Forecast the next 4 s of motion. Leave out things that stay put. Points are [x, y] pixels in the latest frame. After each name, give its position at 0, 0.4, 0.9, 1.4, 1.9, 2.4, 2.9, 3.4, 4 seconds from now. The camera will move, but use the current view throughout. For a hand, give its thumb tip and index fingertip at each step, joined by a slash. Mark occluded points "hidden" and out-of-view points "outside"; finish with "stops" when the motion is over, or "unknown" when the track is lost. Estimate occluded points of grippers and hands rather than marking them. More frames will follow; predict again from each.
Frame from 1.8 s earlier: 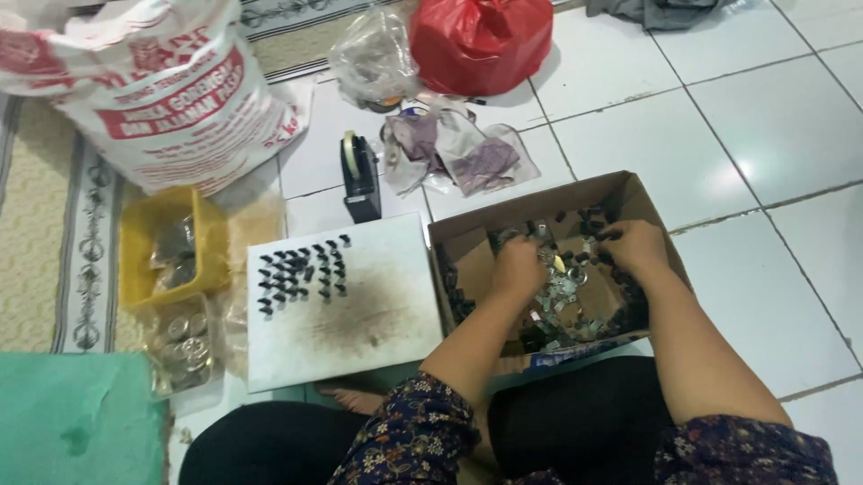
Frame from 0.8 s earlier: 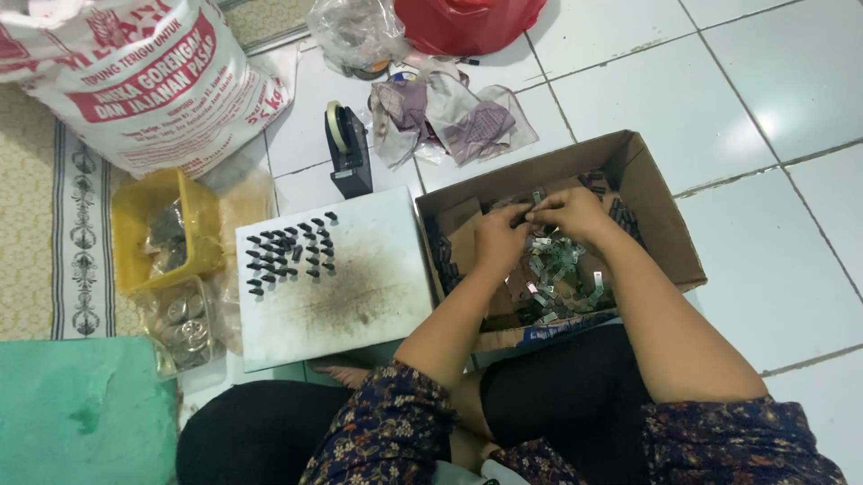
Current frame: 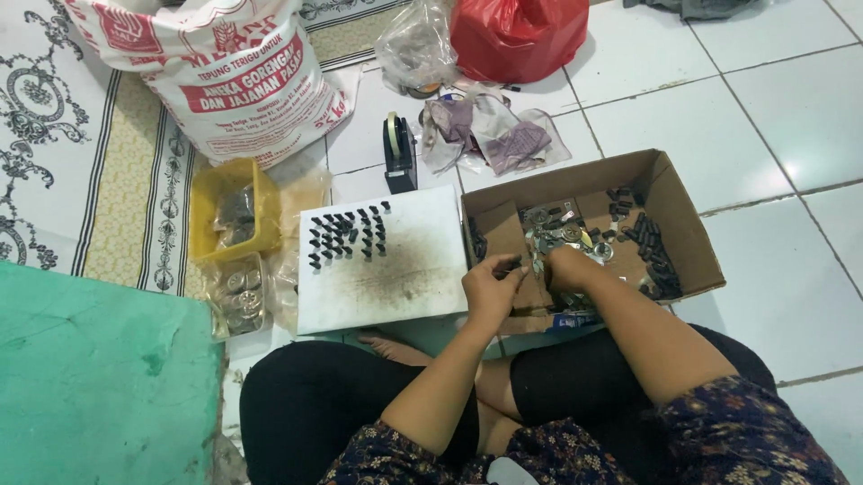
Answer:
small black plastic fitting: [512, 267] [535, 250] [540, 246] [560, 231] [526, 232] [477, 250] [456, 246] [446, 244] [365, 184]
left hand: [523, 268]/[514, 259] [540, 252]/[530, 249] [545, 252]/[540, 239] [568, 244]/[554, 228] [533, 233]/[520, 218] [474, 263]/[467, 247] [456, 254]/[450, 240] [448, 252]/[443, 243] [356, 195]/[354, 180]
right hand: [553, 290]/[549, 280] [549, 262]/[544, 246] [551, 259]/[547, 243] [579, 225]/[579, 215] [536, 236]/[535, 223] [486, 251]/[485, 242] [458, 242]/[456, 237] [444, 249]/[440, 241] [360, 191]/[364, 174]

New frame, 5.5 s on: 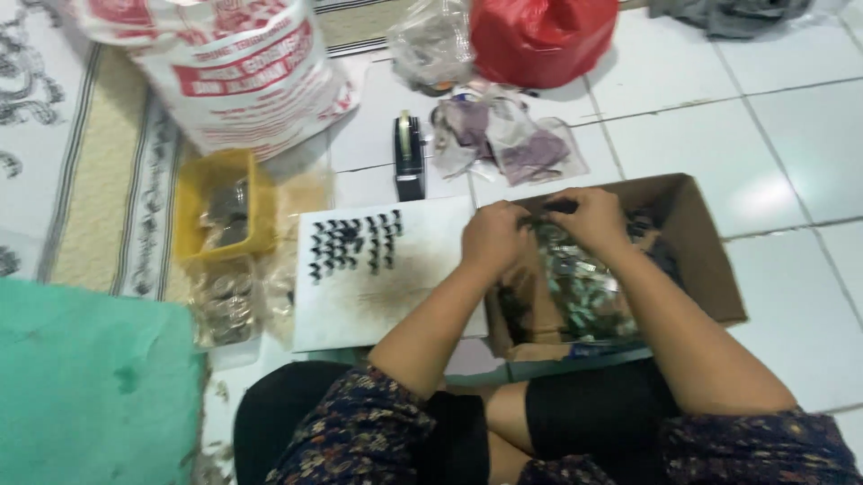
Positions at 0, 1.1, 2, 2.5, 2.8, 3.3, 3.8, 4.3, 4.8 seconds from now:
small black plastic fitting: hidden hidden [529, 297] [525, 299] [548, 293] [553, 300] [533, 295] [514, 282] [502, 274]
left hand: [521, 228]/[525, 217] [618, 237]/[618, 227] [545, 304]/[530, 292] [534, 304]/[533, 293] [553, 295]/[548, 291] [560, 294]/[554, 294] [543, 288]/[535, 285] [518, 284]/[511, 272] [508, 283]/[498, 258]
right hand: [552, 213]/[552, 199] [645, 234]/[642, 226] [603, 288]/[599, 289] [566, 290]/[562, 273] [562, 293]/[557, 276] [561, 303]/[554, 284] [611, 275]/[610, 260] [590, 303]/[590, 299] [578, 280]/[582, 275]

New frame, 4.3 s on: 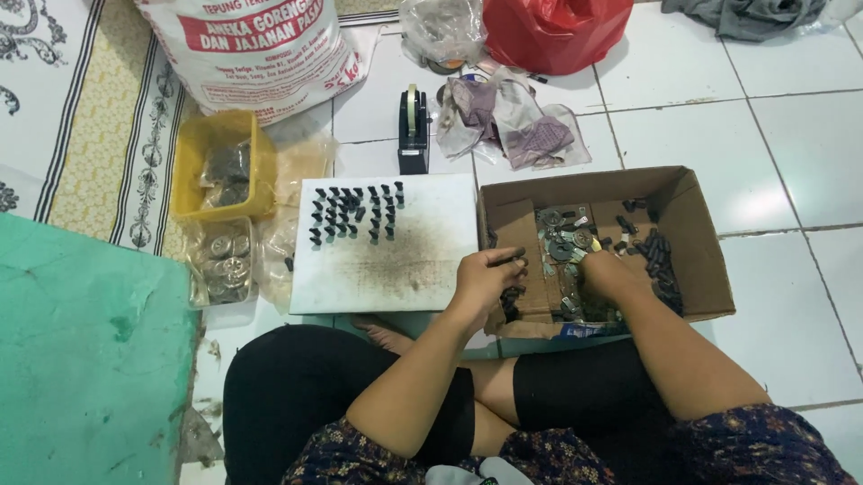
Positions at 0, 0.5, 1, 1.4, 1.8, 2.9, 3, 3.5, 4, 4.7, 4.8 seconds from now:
small black plastic fitting: [519, 259] [512, 247] [467, 237] [474, 230] [476, 231] [462, 223] [442, 209] [402, 207] [411, 202] [412, 190] [412, 190]
left hand: [523, 259]/[516, 249] [515, 257]/[507, 233] [475, 248]/[464, 230] [476, 246]/[465, 228] [472, 245]/[462, 231] [456, 232]/[448, 219] [431, 214]/[428, 203] [388, 203]/[389, 196] [395, 212]/[405, 204] [464, 204]/[467, 193] [510, 217]/[514, 208]
right hand: [587, 289]/[586, 286] [579, 263]/[584, 259] [504, 230]/[507, 214] [485, 232]/[481, 214] [477, 235]/[465, 221] [458, 230]/[454, 215] [441, 221]/[440, 201] [409, 223]/[409, 210] [413, 210]/[412, 199] [598, 218]/[601, 202] [620, 221]/[627, 207]

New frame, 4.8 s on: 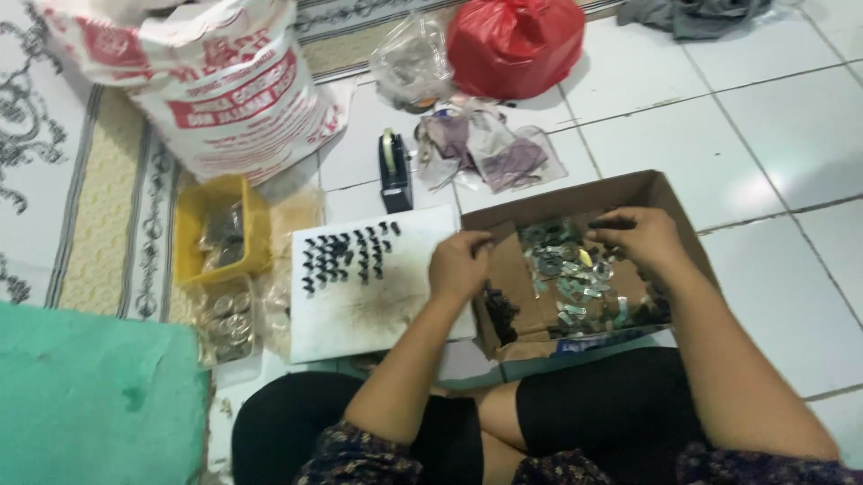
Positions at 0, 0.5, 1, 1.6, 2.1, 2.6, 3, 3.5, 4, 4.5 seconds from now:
small black plastic fitting: hidden hidden hidden [576, 245] [553, 285] [551, 283] [489, 283] [453, 308] [454, 312] [449, 317]
left hand: [487, 246]/[489, 236] [576, 268]/[580, 258] [590, 249]/[593, 236] [588, 254]/[576, 239] [570, 297]/[563, 283] [570, 293]/[561, 280] [499, 289]/[489, 272] [458, 319]/[450, 300] stops
right hand: [593, 236]/[598, 222] [630, 249]/[629, 241] [617, 238]/[618, 232] [578, 245]/[581, 235] [619, 239]/[616, 234] [610, 237]/[611, 233] [521, 265]/[520, 258] [464, 297]/[462, 291] [459, 305]/[459, 301] [458, 319]/[454, 313]

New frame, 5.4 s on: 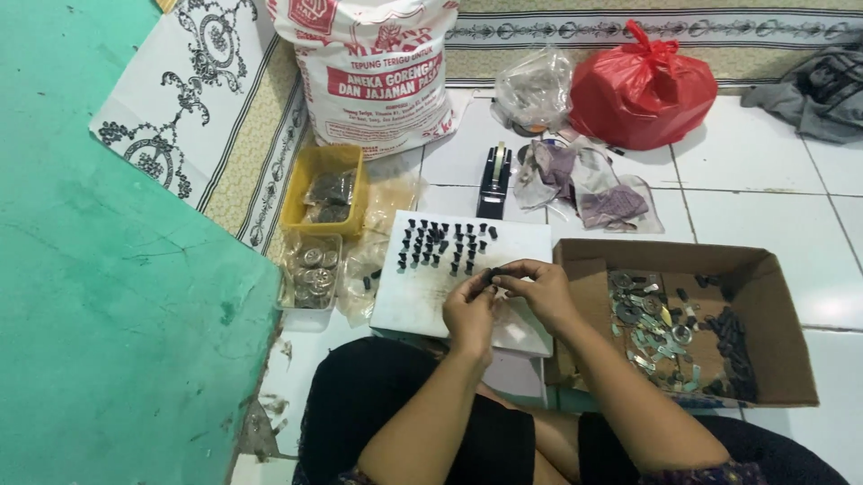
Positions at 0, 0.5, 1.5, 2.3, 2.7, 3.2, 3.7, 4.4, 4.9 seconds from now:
small black plastic fitting: [492, 275] [486, 258] stops
small black plastic fitting: hidden hidden hidden [666, 284] [658, 303] [641, 313] [631, 297] [537, 278] [531, 275]
left hand: [495, 287]/[488, 274] [502, 295]/[490, 276] [674, 305]/[676, 297] [674, 285]/[665, 278] [662, 302]/[653, 298] [653, 316]/[642, 310] [640, 304]/[623, 290] [535, 281]/[530, 270] [530, 276]/[525, 269]
right hand: [492, 281]/[497, 270] [490, 261]/[489, 253] [730, 306]/[730, 296] [669, 293]/[665, 284] [669, 311]/[663, 305] [700, 349]/[702, 351] [665, 299]/[667, 291] [556, 277]/[555, 267] [544, 276]/[544, 268]

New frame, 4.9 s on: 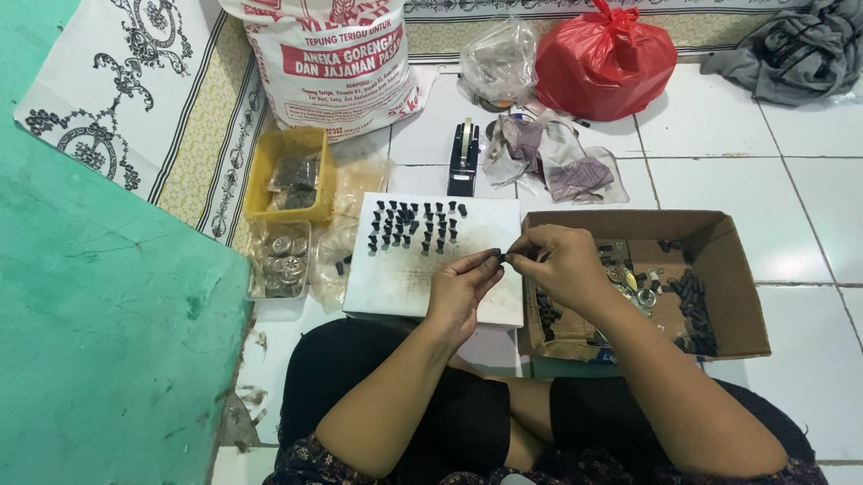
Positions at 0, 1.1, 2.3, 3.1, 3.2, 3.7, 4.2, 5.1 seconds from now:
small black plastic fitting: [500, 256] [496, 264] [486, 259] [466, 259] [462, 262] [458, 253] stops
left hand: [499, 256]/[496, 250] [492, 263]/[488, 257] [482, 258]/[478, 253] [467, 263]/[463, 253] [466, 274]/[459, 259] [465, 276]/[452, 257] [562, 294]/[562, 277] [634, 298]/[640, 291]
right hand: [512, 256]/[513, 248] [497, 262]/[495, 255] [493, 256]/[493, 252] [472, 261]/[474, 249] [468, 260]/[472, 249] [460, 253]/[462, 244] [551, 258]/[549, 248] [690, 292]/[693, 290]

